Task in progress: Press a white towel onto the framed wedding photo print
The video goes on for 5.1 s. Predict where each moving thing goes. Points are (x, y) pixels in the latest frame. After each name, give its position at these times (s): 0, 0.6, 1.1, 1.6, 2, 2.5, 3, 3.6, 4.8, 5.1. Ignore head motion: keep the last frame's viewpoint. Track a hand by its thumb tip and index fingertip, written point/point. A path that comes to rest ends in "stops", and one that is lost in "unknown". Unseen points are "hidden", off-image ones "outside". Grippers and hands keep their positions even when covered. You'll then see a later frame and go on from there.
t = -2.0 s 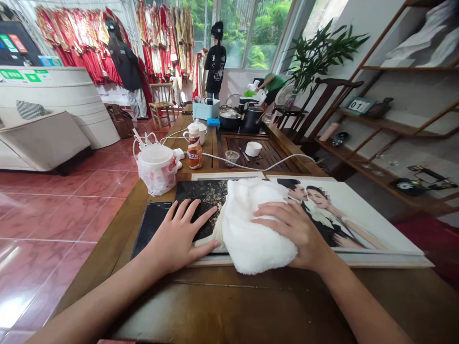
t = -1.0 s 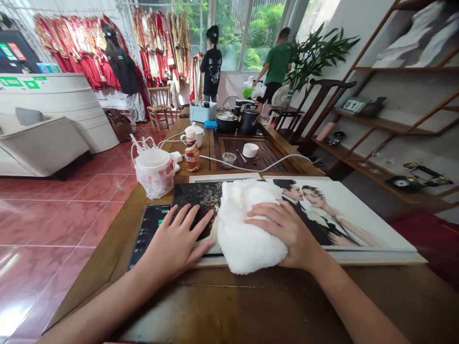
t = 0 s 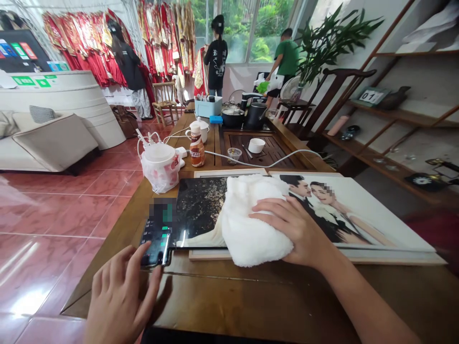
left hand: (153, 270)/(149, 243) (216, 235)/(219, 208) stops

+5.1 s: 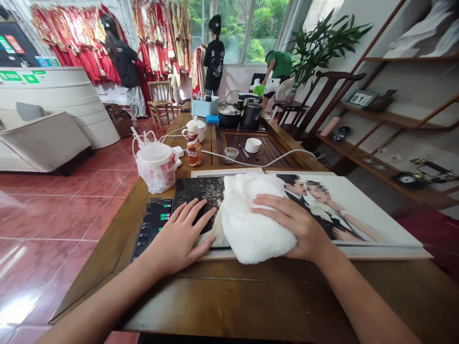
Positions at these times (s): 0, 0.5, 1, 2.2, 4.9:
white fluffy towel: (255, 218) (251, 227) (256, 219) (251, 226) (256, 217)
left hand: (212, 237)/(217, 211) (212, 237)/(216, 211) (212, 238)/(215, 211) (213, 237)/(215, 211) (226, 313)/(243, 293)

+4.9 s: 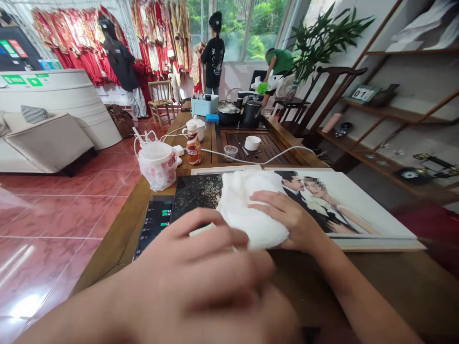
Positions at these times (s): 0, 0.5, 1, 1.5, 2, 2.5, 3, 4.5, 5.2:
white fluffy towel: (251, 210) (248, 217) (250, 210) (245, 221) (249, 215) (250, 216) (245, 221) (251, 213) (249, 214)
left hand: (218, 287)/(233, 272) (214, 228)/(219, 212) stops

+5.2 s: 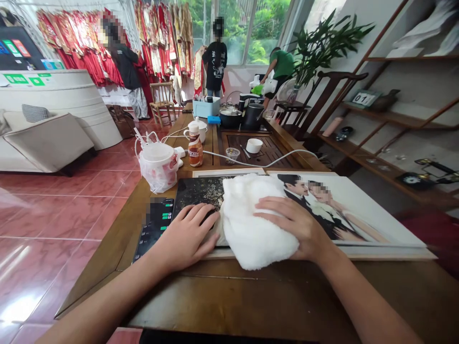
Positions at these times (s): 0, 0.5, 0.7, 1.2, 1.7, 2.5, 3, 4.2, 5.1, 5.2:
white fluffy towel: (256, 221) (252, 231) (256, 222) (257, 223) (252, 235) (251, 236) (256, 225) stops
left hand: (218, 236)/(221, 218) (217, 235)/(220, 219) (217, 235)/(221, 218) (217, 235)/(221, 217) (217, 235)/(221, 219) (217, 236)/(221, 219) (218, 236)/(221, 217) (144, 280)/(158, 259) (158, 260)/(166, 232) (157, 258)/(164, 231)
right hand: (267, 252)/(253, 221) (269, 260)/(252, 226) (267, 253)/(253, 221) (272, 256)/(255, 222) (273, 266)/(252, 227) (276, 272)/(251, 230) (271, 256)/(255, 222) (267, 242)/(254, 218) stops

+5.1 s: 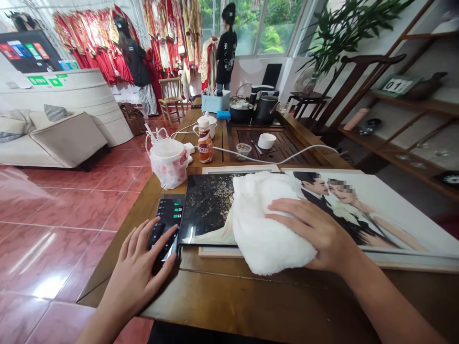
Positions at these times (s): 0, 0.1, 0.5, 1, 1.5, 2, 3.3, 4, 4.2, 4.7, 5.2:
left hand: (169, 255)/(176, 229) (168, 254)/(175, 227) (150, 259)/(152, 233) (149, 266)/(153, 242) (151, 273)/(158, 247) (150, 280)/(163, 257) (227, 243)/(226, 215) (242, 253)/(239, 213) stops
right hand: (283, 243)/(270, 219) (283, 244)/(270, 219) (284, 245)/(269, 220) (284, 245)/(269, 220) (284, 245)/(270, 219) (283, 243)/(270, 219) (283, 246)/(267, 219) (286, 254)/(271, 224) (286, 252)/(273, 224) (287, 257)/(274, 227) (286, 259)/(273, 228)

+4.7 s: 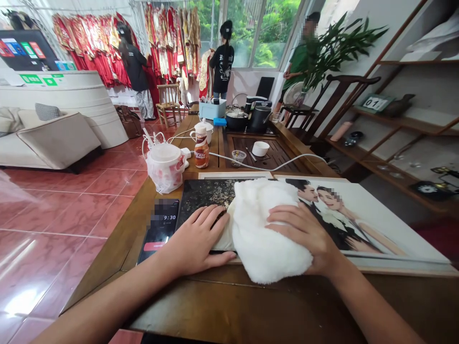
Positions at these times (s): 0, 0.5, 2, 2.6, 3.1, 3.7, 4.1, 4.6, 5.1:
left hand: (237, 257)/(234, 218) (236, 257)/(232, 218) (237, 256)/(232, 217) (236, 256)/(233, 219) (236, 256)/(234, 217) (235, 255)/(235, 218) (235, 255)/(233, 216) (236, 255)/(227, 210) (237, 254)/(228, 212)
right hand: (280, 262)/(267, 232) (279, 264)/(267, 233) (280, 262)/(268, 233) (278, 257)/(265, 233) (283, 260)/(266, 232) (281, 259)/(263, 230) (277, 256)/(259, 226) (270, 250)/(257, 220) (270, 255)/(255, 226)

